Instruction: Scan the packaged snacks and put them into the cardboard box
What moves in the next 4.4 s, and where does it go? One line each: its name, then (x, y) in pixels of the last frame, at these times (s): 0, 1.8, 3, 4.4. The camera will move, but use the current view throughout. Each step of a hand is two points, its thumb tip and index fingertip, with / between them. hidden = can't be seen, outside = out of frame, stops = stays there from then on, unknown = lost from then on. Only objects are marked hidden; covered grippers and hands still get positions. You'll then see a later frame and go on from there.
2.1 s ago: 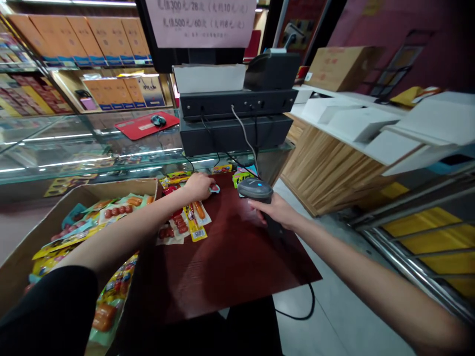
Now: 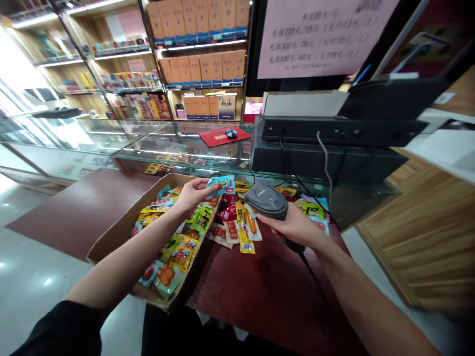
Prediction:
gray barcode scanner: (268, 203) (314, 187) (266, 207) (295, 194)
right hand: (258, 217)/(259, 215) (299, 203)/(306, 211) (257, 222)/(263, 225) (283, 211)/(292, 218)

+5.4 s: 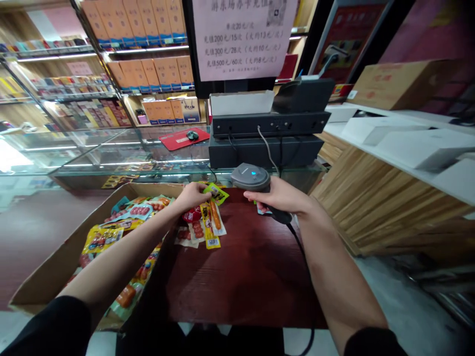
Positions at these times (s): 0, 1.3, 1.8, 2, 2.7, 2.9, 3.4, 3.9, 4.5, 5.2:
gray barcode scanner: (252, 179) (212, 208) (211, 207) (210, 207) (233, 190) (243, 184) (247, 181) (224, 196) (206, 215) (207, 214)
lime green snack packet: (216, 193) (177, 198) (175, 197) (151, 195) hidden hidden hidden hidden hidden hidden
lime green snack packet: hidden hidden hidden hidden hidden hidden hidden (187, 191) (180, 205) (176, 202)
left hand: (213, 195)/(212, 197) (177, 201)/(172, 198) (176, 201)/(171, 197) (151, 199)/(146, 195) (177, 201)/(175, 198) (211, 198)/(210, 196) (214, 199)/(215, 194) (187, 196)/(184, 194) (170, 201)/(165, 199) (168, 200)/(167, 198)
right hand: (243, 196)/(253, 201) (203, 228)/(211, 227) (204, 227)/(214, 228) (202, 226)/(218, 230) (225, 208)/(235, 211) (234, 201)/(245, 206) (240, 199)/(249, 203) (217, 215)/(231, 220) (198, 239)/(206, 234) (199, 236)/(210, 234)

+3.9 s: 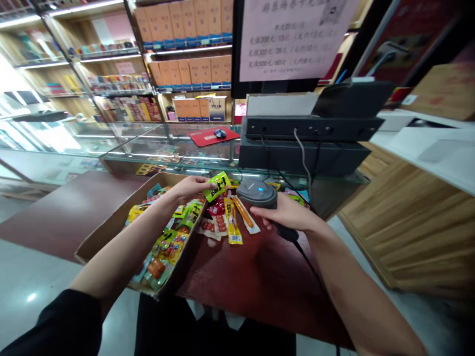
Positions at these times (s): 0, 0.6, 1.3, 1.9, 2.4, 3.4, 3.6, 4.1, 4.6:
gray barcode scanner: (258, 195) (238, 210) (239, 210) (249, 202) (275, 188) (279, 187) (263, 196) stops
lime green snack packet: (217, 186) (213, 197) (209, 194) (167, 203) stops
long yellow sausage stick packet: (245, 215) (245, 215) (245, 215) (245, 215) (245, 215) (219, 189) (206, 185) (213, 202) (213, 201)
left hand: (219, 190)/(215, 188) (204, 193)/(199, 190) (202, 191)/(201, 189) (149, 180)/(149, 178) (240, 197)/(240, 193) (223, 192)/(223, 192) (208, 187)/(209, 184) (213, 205)/(217, 197) (215, 205)/(218, 196)
right hand: (250, 211)/(261, 219) (230, 231)/(236, 229) (231, 228)/(239, 229) (241, 218)/(253, 223) (267, 204)/(278, 212) (267, 206)/(273, 209) (255, 214)/(267, 222) stops

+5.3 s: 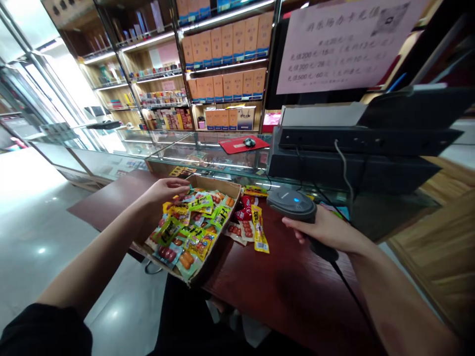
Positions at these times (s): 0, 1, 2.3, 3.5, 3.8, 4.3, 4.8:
gray barcode scanner: (292, 206) (328, 196) (292, 206) (295, 205) (315, 198) (315, 199) (310, 200)
long yellow sausage stick packet: (258, 228) (258, 228) (244, 194) (218, 231) stops
red snack packet: (246, 208) (246, 208) (246, 208) (246, 208) (246, 208) (255, 211) (262, 199)
left hand: (192, 190)/(191, 185) (262, 220)/(263, 222) (237, 203)/(239, 198) (217, 193)/(217, 191) (251, 211)/(251, 207) (250, 217)/(247, 217) (257, 201)/(252, 198)
right hand: (281, 223)/(293, 228) (316, 216)/(319, 220) (282, 223)/(292, 230) (285, 223)/(297, 232) (300, 217)/(310, 225) (303, 216)/(309, 224) (299, 218)/(303, 222)

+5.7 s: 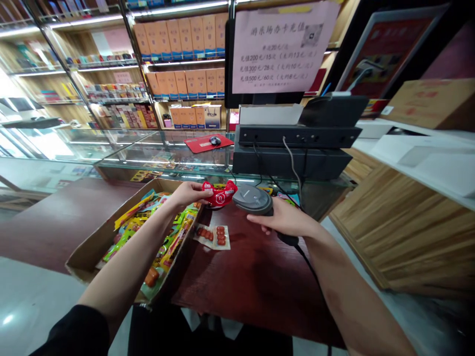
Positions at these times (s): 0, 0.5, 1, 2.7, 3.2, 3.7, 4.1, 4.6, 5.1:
gray barcode scanner: (253, 202) (249, 201) (289, 185) (231, 221) (254, 241) (244, 255) (245, 254) (244, 243) (221, 205)
red snack packet: (219, 195) (150, 198) hidden hidden hidden hidden hidden hidden hidden
light blue mini sausage packet: hidden hidden (282, 217) hidden (213, 210) (221, 221) (223, 221) (224, 215) (163, 195)
left hand: (216, 193)/(214, 193) (145, 185)/(145, 187) (216, 192)/(212, 194) unknown
right hand: (247, 218)/(250, 216) (242, 219)/(250, 223) (273, 203)/(279, 207) (218, 238)/(230, 243) (234, 253)/(246, 263) (227, 268)/(236, 268) (227, 267)/(237, 256) (228, 256)/(236, 250) (207, 222)/(216, 224)

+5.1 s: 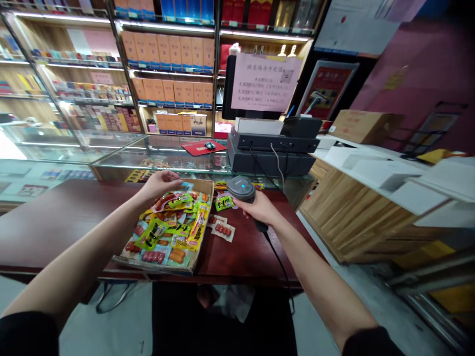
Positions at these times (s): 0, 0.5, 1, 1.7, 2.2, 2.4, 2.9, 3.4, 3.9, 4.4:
gray barcode scanner: (241, 189) (256, 194) (259, 203) (259, 210) (251, 203) (251, 202) (245, 197) (244, 195) (276, 199) (276, 202)
light blue mini sausage packet: (186, 187) (174, 200) stops
lime green snack packet: (223, 203) (223, 203) (231, 203) (234, 188) (229, 186) (230, 187) (208, 175) hidden hidden hidden
thin yellow snack stick packet: (220, 186) (220, 186) (220, 186) (220, 186) (220, 186) (220, 186) (220, 186) (220, 186) (220, 186) (242, 177)
left hand: (186, 184)/(180, 180) (224, 201)/(222, 197) (223, 204)/(224, 200) (229, 192)/(228, 187) (230, 188)/(226, 183) (230, 189)/(226, 184) (208, 176)/(204, 173) (202, 174)/(199, 175) (232, 190)/(232, 189) (231, 190)/(231, 188)
right hand: (233, 202)/(237, 205) (248, 204)/(253, 208) (253, 212)/(256, 212) (253, 219)/(255, 219) (245, 213)/(245, 206) (245, 213)/(245, 205) (237, 208)/(240, 205) (238, 205)/(240, 204) (269, 206)/(270, 206) (270, 209)/(270, 205)

